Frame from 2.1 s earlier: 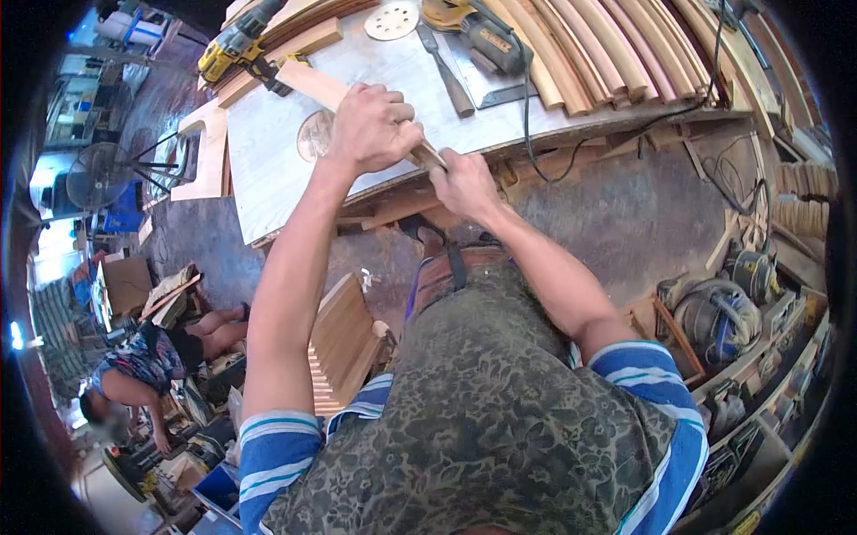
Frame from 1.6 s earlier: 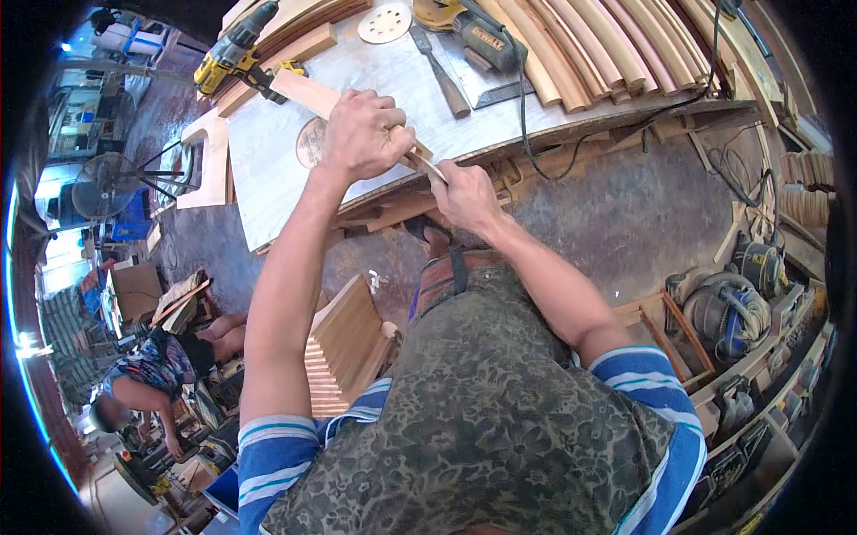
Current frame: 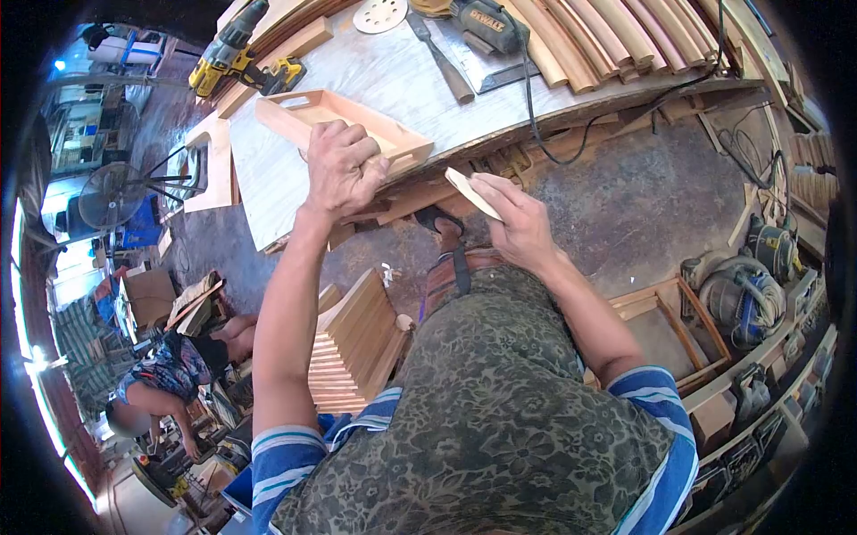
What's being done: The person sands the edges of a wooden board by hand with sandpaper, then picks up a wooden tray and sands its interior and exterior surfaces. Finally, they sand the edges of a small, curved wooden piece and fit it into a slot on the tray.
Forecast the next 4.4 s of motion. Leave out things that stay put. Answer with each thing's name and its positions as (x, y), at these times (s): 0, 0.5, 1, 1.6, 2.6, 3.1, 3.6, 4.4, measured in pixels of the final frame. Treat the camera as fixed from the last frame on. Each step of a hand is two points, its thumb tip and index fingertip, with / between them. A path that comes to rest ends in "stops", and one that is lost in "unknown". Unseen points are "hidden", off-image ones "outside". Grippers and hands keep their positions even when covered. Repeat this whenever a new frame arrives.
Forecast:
light wooden tray: (345, 131) (341, 130) (345, 121) (350, 109) (350, 115) (353, 111) (350, 104) (355, 100)
folded sandpaper disc: (473, 195) (425, 179) (427, 169) (414, 163) (414, 158) (421, 160) (437, 157) (492, 156)
left hand: (387, 164)/(369, 162) (382, 162)/(370, 159) (393, 134)/(382, 136) (408, 112)/(396, 119) (405, 132)/(390, 132) (408, 123)/(393, 124) (429, 112)/(413, 117) (453, 83)/(432, 96)
right hand: (491, 210)/(473, 182) (451, 194)/(417, 166) (447, 181)/(428, 149) (425, 182)/(411, 139) (420, 172)/(396, 151) (429, 174)/(408, 147) (445, 167)/(427, 148) (513, 166)/(506, 148)

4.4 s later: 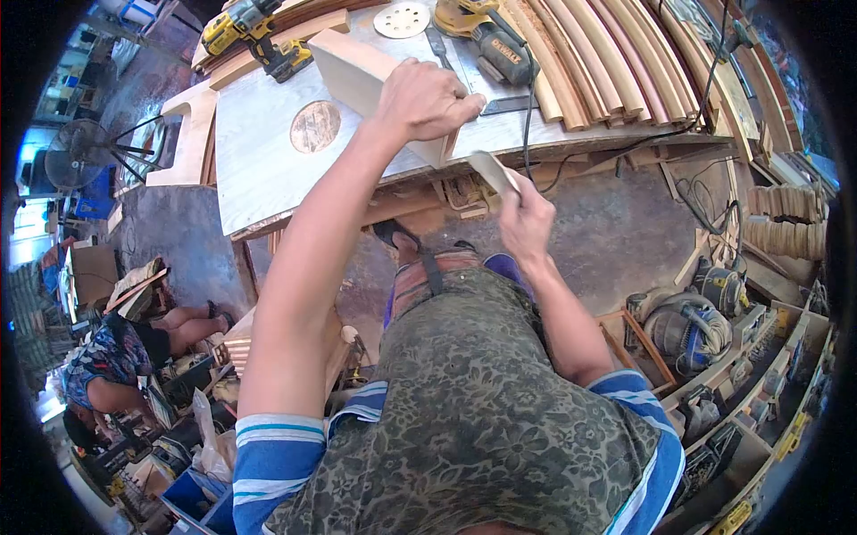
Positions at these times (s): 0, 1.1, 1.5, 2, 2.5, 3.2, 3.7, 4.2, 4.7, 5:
light wooden tray: (382, 94) (398, 93) (397, 94) (390, 82) (390, 100) (387, 106) stops
folded sandpaper disc: (491, 173) (479, 141) (466, 126) (455, 136) (417, 186) (422, 176) (421, 169) (426, 164) (420, 183) (423, 176)
left hand: (481, 100)/(453, 107) (498, 87)/(461, 93) (501, 86)/(467, 90) (486, 110)/(463, 99) (478, 139)/(464, 134) (437, 121)/(439, 94) (439, 123)/(439, 91) unknown
right hand: (510, 184)/(505, 168) (467, 139)/(479, 148) (454, 131)/(472, 133) (432, 135)/(454, 136) (413, 157)/(434, 168) (412, 171)/(427, 175) (406, 166)/(429, 173) (408, 161)/(443, 161) (411, 181)/(427, 181) (413, 171)/(423, 170)

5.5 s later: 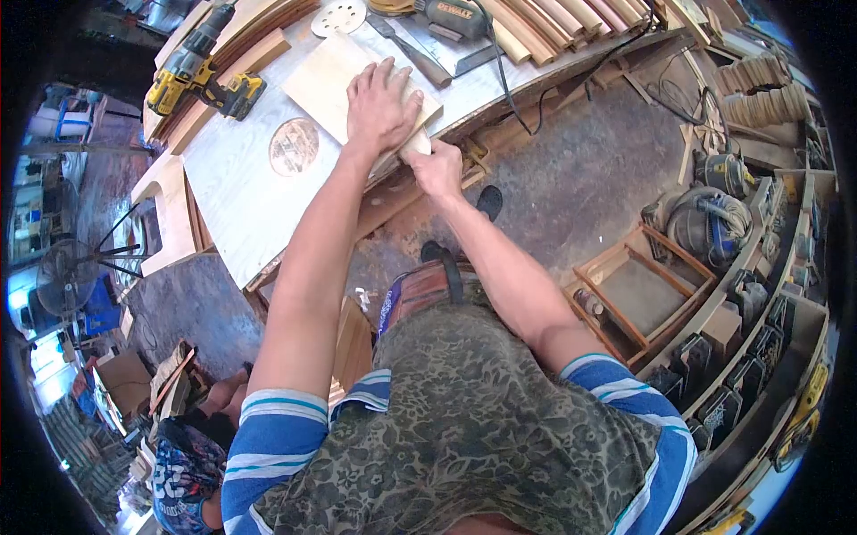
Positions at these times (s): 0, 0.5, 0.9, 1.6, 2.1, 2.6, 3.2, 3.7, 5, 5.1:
right hand: (402, 149)/(413, 151) (397, 147)/(411, 151) (400, 148)/(408, 152) (415, 157)/(430, 130) (416, 163)/(401, 149) (415, 165)/(405, 153) (425, 173)/(411, 156) (418, 165)/(402, 152) (416, 177)/(413, 162) (417, 179)/(415, 165)

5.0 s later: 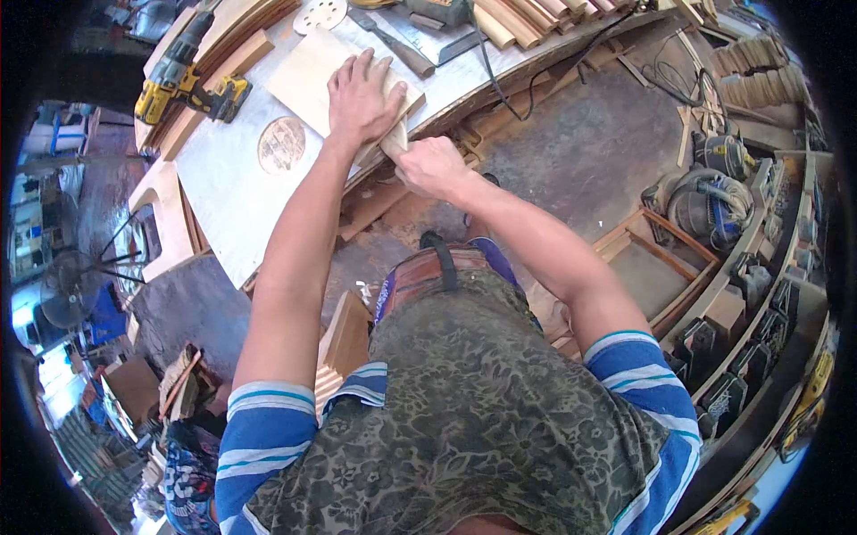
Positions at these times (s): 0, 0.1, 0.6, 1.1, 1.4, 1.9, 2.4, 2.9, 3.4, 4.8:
right hand: (403, 168)/(399, 153) (403, 170)/(401, 156) (397, 164)/(385, 147) (390, 165)/(374, 147) (385, 165)/(370, 141) (392, 160)/(385, 153) (393, 169)/(381, 156) (392, 169)/(382, 159) (409, 167)/(416, 168) (404, 158)/(402, 155)

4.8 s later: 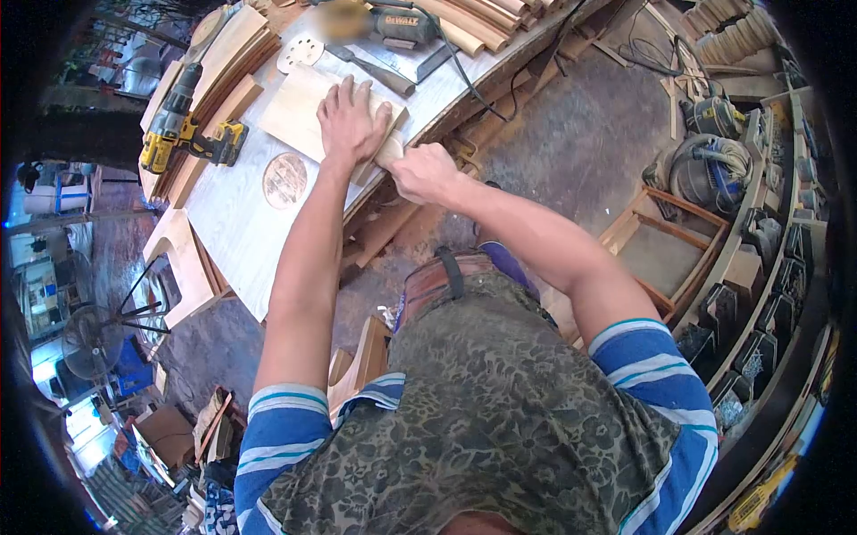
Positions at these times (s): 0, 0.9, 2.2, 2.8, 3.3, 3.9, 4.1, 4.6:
folded sandpaper disc: (390, 154) (435, 187) (408, 180) (395, 167) (390, 157) (388, 155) (389, 160) (393, 164)
right hand: (400, 175)/(398, 172) (450, 184)/(453, 169) (431, 204)/(412, 174) (410, 187)/(399, 159) (405, 165)/(395, 145) (407, 158)/(394, 145) (416, 162)/(409, 151) (420, 163)/(394, 141)

